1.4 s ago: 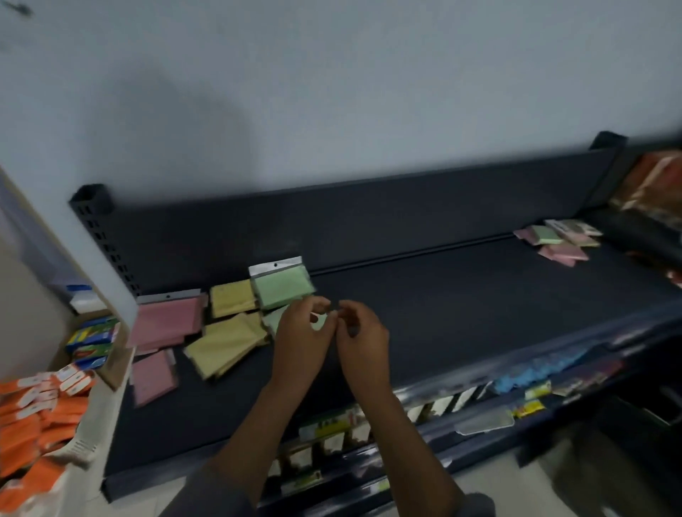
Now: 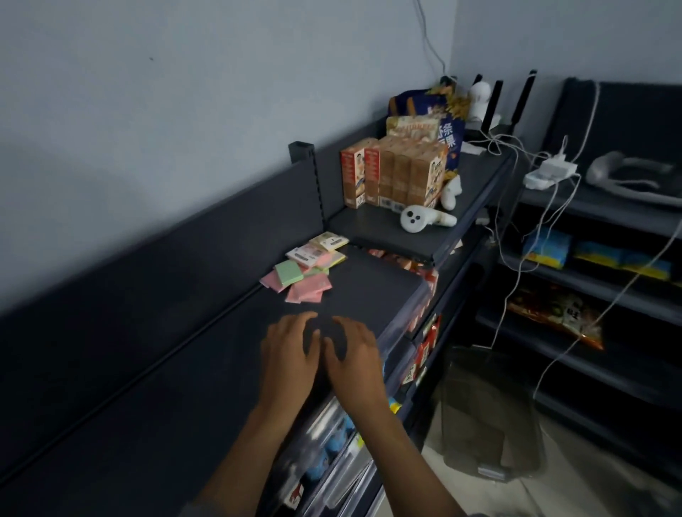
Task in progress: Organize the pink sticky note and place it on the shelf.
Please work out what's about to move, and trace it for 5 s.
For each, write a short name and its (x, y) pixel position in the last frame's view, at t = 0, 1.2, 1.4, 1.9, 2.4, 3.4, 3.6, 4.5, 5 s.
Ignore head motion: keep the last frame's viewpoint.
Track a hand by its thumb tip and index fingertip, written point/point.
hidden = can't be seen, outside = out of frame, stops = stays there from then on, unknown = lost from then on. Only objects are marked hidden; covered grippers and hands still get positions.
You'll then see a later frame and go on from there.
small pink sticky note pack: (311, 285) (324, 277) (333, 263) (340, 239) (327, 266) outside outside hidden hidden
left hand: (316, 333)/(315, 315) (313, 276)/(314, 270) (323, 267)/(322, 263) (337, 235)/(344, 236) (313, 262)/(319, 255) outside outside unknown
right hand: (328, 338)/(332, 317) (334, 275)/(331, 260) (341, 259)/(339, 242) (344, 236)/(342, 230) (342, 260)/(338, 249) (41, 516)/(22, 513) outside unknown

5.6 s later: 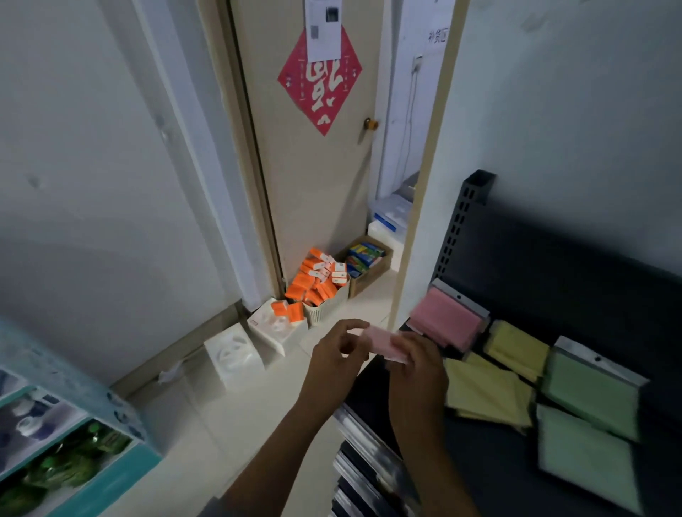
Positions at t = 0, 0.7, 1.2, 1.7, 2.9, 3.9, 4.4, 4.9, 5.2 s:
small pink sticky note pack: (384, 343) (404, 349) (408, 353) stops
left hand: (367, 337)/(370, 325) (391, 350)/(388, 339) (395, 355)/(397, 360) (425, 397)/(433, 396) outside unknown
right hand: (401, 364)/(393, 340) (397, 377)/(407, 349) (416, 385)/(428, 358) (448, 406)/(473, 378) outside unknown

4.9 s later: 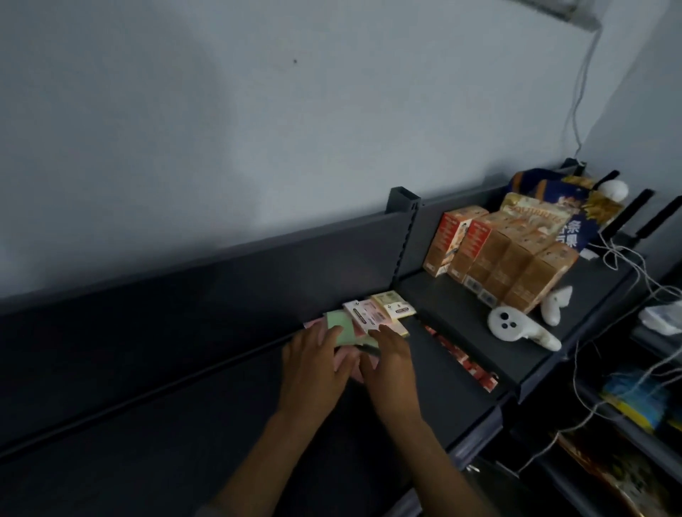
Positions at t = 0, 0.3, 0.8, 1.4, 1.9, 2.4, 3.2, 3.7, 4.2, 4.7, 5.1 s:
square pink sticky note pack: (368, 313) (366, 313) (370, 312) (419, 337) (399, 341) (374, 390) outside outside hidden hidden hidden
left hand: (352, 350)/(339, 326) (322, 359)/(309, 336) (344, 363)/(324, 346) (424, 332)/(409, 349) (397, 350)/(388, 355) (372, 398)/(352, 375) outside outside unknown
right hand: (366, 356)/(367, 330) (367, 360)/(360, 343) (379, 346)/(376, 326) (430, 362)/(435, 349) (411, 367)/(421, 328) (384, 395)/(388, 395) outside outside unknown

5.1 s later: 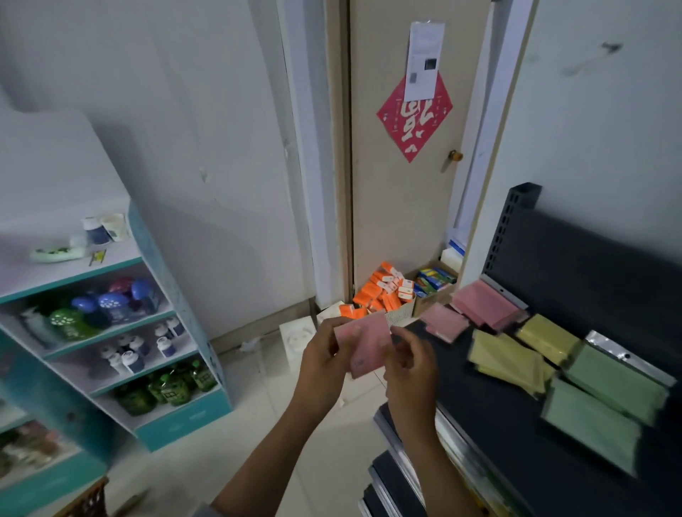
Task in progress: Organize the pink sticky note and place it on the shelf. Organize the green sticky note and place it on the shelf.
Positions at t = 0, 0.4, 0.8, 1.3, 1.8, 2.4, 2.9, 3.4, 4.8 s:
square pink sticky note pack: (364, 343) (397, 335) (430, 337) (431, 335) (437, 341) stops
left hand: (354, 329)/(359, 327) (385, 320)/(385, 313) (419, 321)/(424, 319) (433, 310)/(430, 304) (452, 307)/(461, 286) (568, 402)/(588, 386) outside unknown
right hand: (388, 337)/(392, 326) (423, 330)/(418, 322) (479, 330)/(475, 319) (468, 323)/(467, 310) (475, 336)/(472, 325) (631, 467)/(623, 451) outside unknown

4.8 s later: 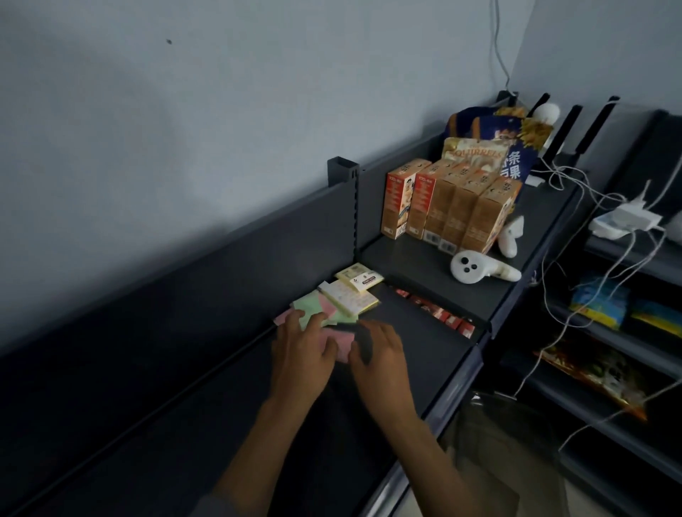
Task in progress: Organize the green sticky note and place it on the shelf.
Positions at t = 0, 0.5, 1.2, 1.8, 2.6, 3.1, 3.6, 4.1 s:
small green sticky note pack: (308, 307) (313, 300) (353, 292) (339, 287) (343, 308) (272, 346) outside outside
left hand: (330, 341)/(325, 318) (328, 315)/(325, 313) (340, 291)/(348, 273) (333, 294)/(330, 283) (341, 300)/(337, 287) (286, 352)/(265, 325) outside outside
right hand: (357, 348)/(357, 324) (388, 305)/(386, 289) (356, 290)/(364, 268) (336, 295)/(354, 256) (355, 303)/(356, 286) (289, 339)/(279, 322) outside outside

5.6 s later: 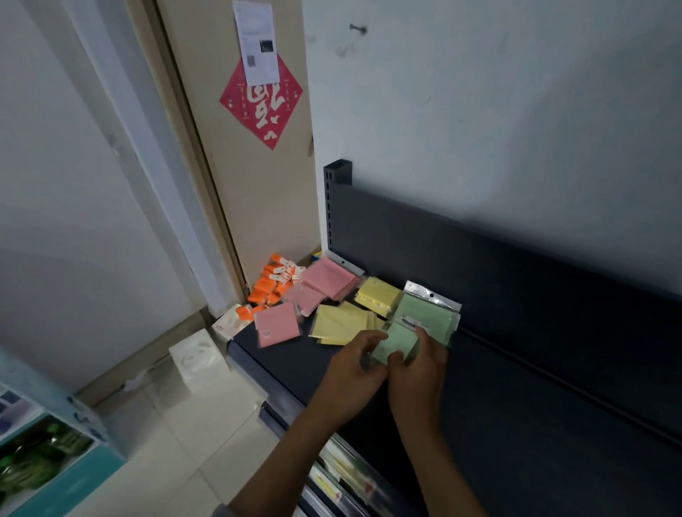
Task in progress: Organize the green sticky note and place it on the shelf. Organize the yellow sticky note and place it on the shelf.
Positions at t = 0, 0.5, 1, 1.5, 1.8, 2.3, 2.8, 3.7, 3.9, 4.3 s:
left hand: (388, 362)/(388, 335) (371, 355)/(382, 337) (366, 349)/(376, 346) (441, 424)/(456, 433) (530, 515)/outside outside unknown
right hand: (400, 353)/(418, 325) (393, 347)/(412, 326) (395, 360)/(389, 343) (478, 454)/(479, 436) outside outside unknown

